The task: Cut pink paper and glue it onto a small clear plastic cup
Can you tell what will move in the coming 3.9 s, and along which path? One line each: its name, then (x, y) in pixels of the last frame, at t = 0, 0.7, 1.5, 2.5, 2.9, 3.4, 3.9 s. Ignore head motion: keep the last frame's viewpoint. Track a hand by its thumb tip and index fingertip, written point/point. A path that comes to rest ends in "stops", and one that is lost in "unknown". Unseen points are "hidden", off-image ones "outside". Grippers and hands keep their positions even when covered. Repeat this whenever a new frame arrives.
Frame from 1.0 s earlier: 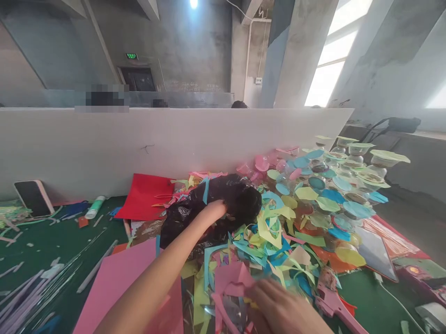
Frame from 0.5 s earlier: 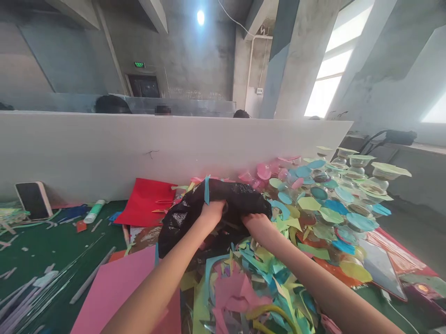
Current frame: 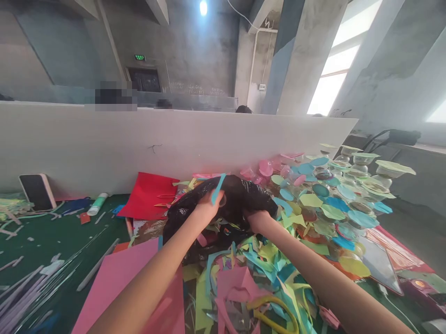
black plastic bag: (220, 212) (217, 218) (219, 221) (218, 230) stops
small clear plastic cup: hidden hidden (220, 239) (221, 258) (219, 266) (237, 273) (183, 327)
light blue paper scrap: (218, 188) (218, 188) (212, 238) (217, 242) (219, 242) (209, 253) (209, 253)
left hand: (222, 198)/(224, 195) (197, 198)/(201, 198) (205, 231)/(212, 224) (214, 258)/(218, 246) (219, 272)/(225, 257) (192, 269)/(188, 249) outside/(143, 314)
right hand: (244, 223)/(244, 215) (235, 215)/(232, 213) (215, 253)/(213, 224) (226, 266)/(216, 254) (227, 271)/(215, 251) (232, 285)/(227, 264) outside/(176, 298)

